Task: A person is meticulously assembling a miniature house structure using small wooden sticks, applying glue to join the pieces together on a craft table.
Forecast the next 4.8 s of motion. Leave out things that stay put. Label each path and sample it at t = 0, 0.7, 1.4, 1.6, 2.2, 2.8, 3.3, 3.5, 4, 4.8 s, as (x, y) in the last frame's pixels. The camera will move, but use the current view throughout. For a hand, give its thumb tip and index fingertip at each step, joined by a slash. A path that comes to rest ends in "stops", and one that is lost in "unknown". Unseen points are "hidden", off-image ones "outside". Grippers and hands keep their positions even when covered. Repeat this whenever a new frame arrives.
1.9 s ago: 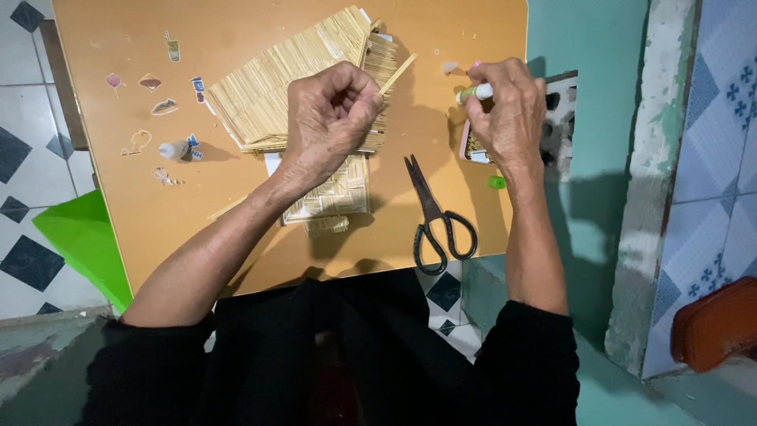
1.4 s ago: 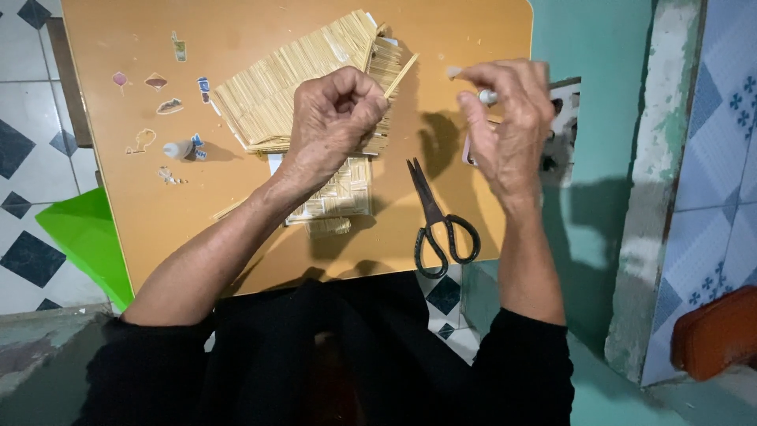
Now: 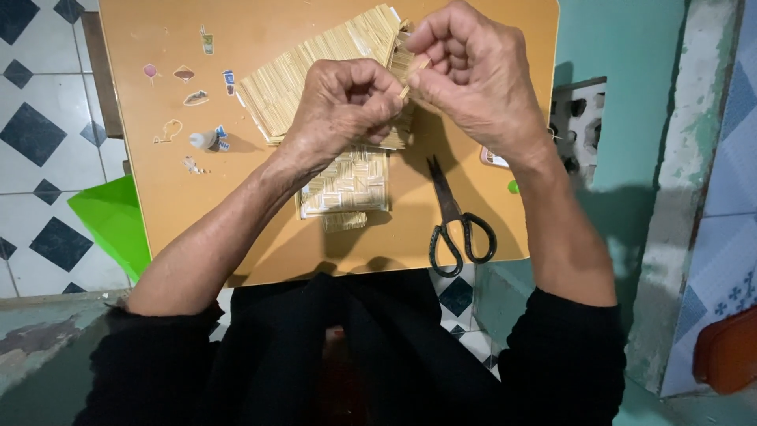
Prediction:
small bundle of thin wooden sticks: (409, 85) (401, 82) (400, 99) (402, 95) (407, 77) (405, 62) (392, 53) (390, 60) (385, 81) (386, 65)
left hand: (401, 93)/(399, 106) (389, 95)/(396, 95) (387, 98)/(390, 110) (390, 100)/(390, 115) (388, 85)/(393, 96) (372, 77)/(389, 84) (362, 62)/(379, 70) (357, 58)/(373, 65) (377, 84)/(379, 93) (385, 67)/(388, 78)
right hand: (419, 68)/(411, 46) (414, 71)/(401, 67) (423, 96)/(421, 100) (416, 102)/(414, 107) (424, 81)/(417, 89) (425, 58)/(422, 64) (400, 51)/(400, 52) (407, 35)/(396, 34) (408, 67)/(402, 86) (401, 51)/(413, 63)

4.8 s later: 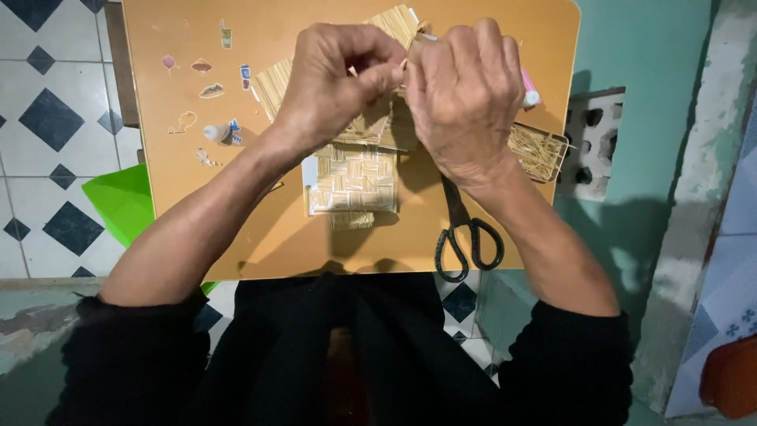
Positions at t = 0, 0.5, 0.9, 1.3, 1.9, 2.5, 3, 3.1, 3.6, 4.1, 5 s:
small bundle of thin wooden sticks: (403, 65) (411, 98) (410, 89) (398, 61) (405, 56) (403, 56) (414, 61) (405, 63) hidden hidden hidden
left hand: (402, 67)/(405, 79) (395, 89)/(394, 109) (405, 77)/(404, 92) (389, 56)/(392, 58) (395, 62)/(399, 60) (395, 62)/(399, 60) (404, 69)/(404, 68) (398, 72)/(400, 71) (386, 76)/(390, 82) (433, 66)/(436, 72) (413, 84)/(422, 88)
right hand: (420, 52)/(431, 65) (429, 80)/(433, 101) (416, 84)/(419, 91) (405, 74)/(407, 60) (409, 70)/(417, 65) (406, 69)/(400, 69) (412, 73)/(400, 70) (406, 77)/(395, 82) (393, 86)/(404, 99) (432, 63)/(457, 57) (494, 25)/(486, 21)

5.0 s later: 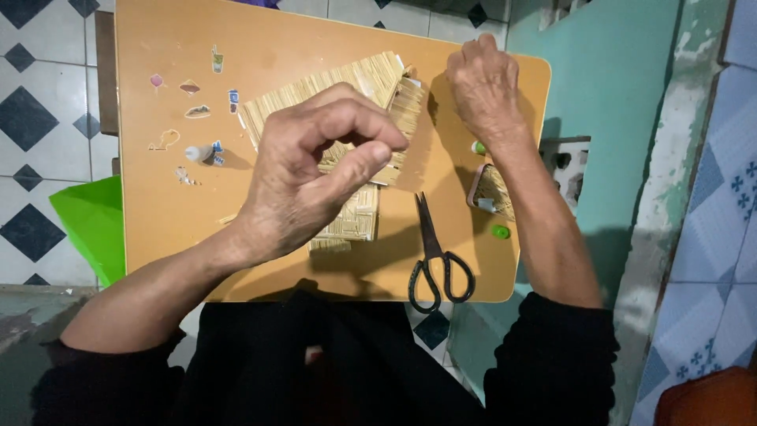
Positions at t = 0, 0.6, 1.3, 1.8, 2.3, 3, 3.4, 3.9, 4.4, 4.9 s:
small bundle of thin wooden sticks: hidden hidden hidden (362, 176) (350, 190) (352, 190) (354, 194) (347, 199) (344, 203) (346, 197)
left hand: (391, 143)/(399, 146) (374, 154)/(387, 156) (331, 154)/(348, 150) (343, 193)/(357, 178) (348, 196)/(357, 190) (344, 197)/(348, 202) (347, 199)/(348, 209) (314, 188)/(347, 202) (326, 204)/(347, 201) (343, 201)/(342, 205)
right hand: (473, 76)/(466, 73) (466, 75)/(461, 74) (455, 66)/(458, 73) (361, 167)/(374, 164) (348, 189)/(361, 180) (364, 181)/(359, 181) (366, 181)/(365, 190) (365, 187)/(374, 197) (364, 189)/(372, 199) (358, 184)/(366, 197)

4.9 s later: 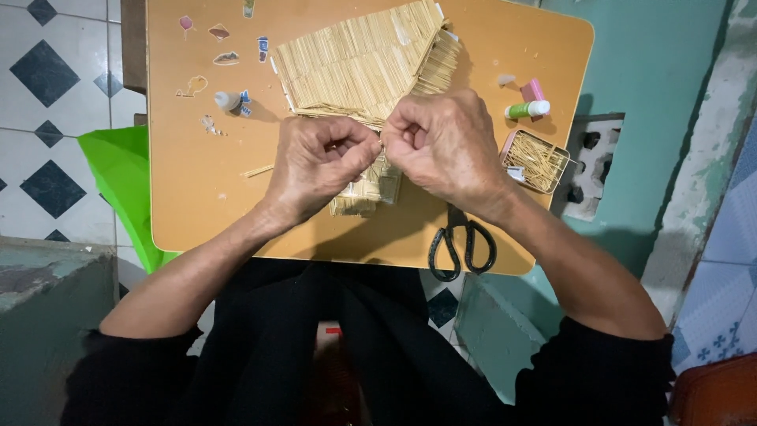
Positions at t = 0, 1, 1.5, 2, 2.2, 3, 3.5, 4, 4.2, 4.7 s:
small bundle of thin wooden sticks: (381, 142) (375, 126) (382, 102) (321, 62) (311, 67) (358, 122) (429, 127) (462, 115) (467, 116) (471, 114)
black scissors: (457, 220) (457, 220) (456, 217) (455, 216) (457, 216) (520, 207) (461, 191) (476, 164) (478, 159) (481, 156)
left hand: (379, 145)/(377, 150) (372, 126)/(373, 128) (374, 95)/(379, 100) (318, 70)/(323, 77) (309, 77)/(314, 84) (353, 121)/(354, 123) (419, 132)/(422, 133) (453, 116)/(450, 126) (456, 117)/(453, 128) (466, 111)/(459, 122)
right hand: (392, 132)/(401, 145) (452, 205)/(452, 202) (438, 254)/(461, 237) (452, 257)/(473, 234) (456, 256)/(475, 235) (510, 227)/(483, 224) (434, 263)/(462, 173) (435, 223)/(478, 144) (438, 211)/(483, 143) (448, 197)/(478, 151)

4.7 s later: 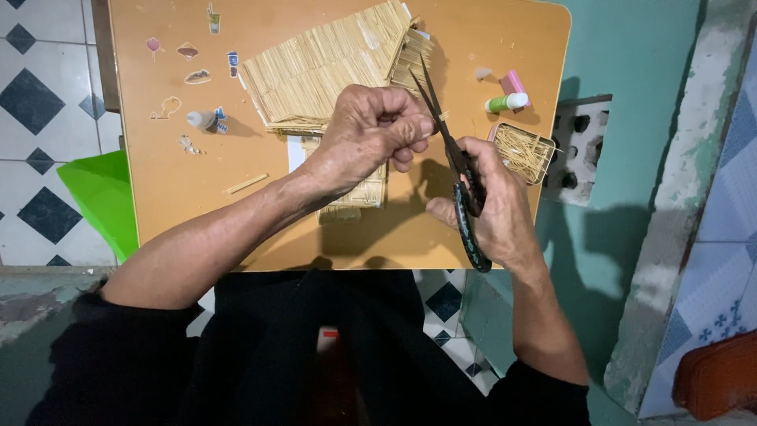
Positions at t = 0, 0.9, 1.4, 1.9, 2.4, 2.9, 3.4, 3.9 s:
small bundle of thin wooden sticks: (438, 121) (470, 100) (483, 58) (496, 39) outside (437, 4) (437, 23) (439, 68)
black scissors: (457, 160) (482, 136) (498, 107) (525, 87) (470, 121) (452, 110) (452, 110) (444, 116)
left hand: (432, 118)/(427, 130) (459, 92)/(459, 105) (476, 60)/(476, 71) (493, 35)/(488, 50) outside/(447, 8) (433, 8)/(423, 19) (429, 22)/(432, 36) (439, 61)/(433, 82)
right hand: (426, 204)/(454, 154) (448, 176)/(479, 131) (486, 140)/(493, 100) (495, 115)/(505, 101) (461, 154)/(493, 125) (441, 136)/(479, 115) (437, 145)/(470, 123) (469, 101)/(477, 82)

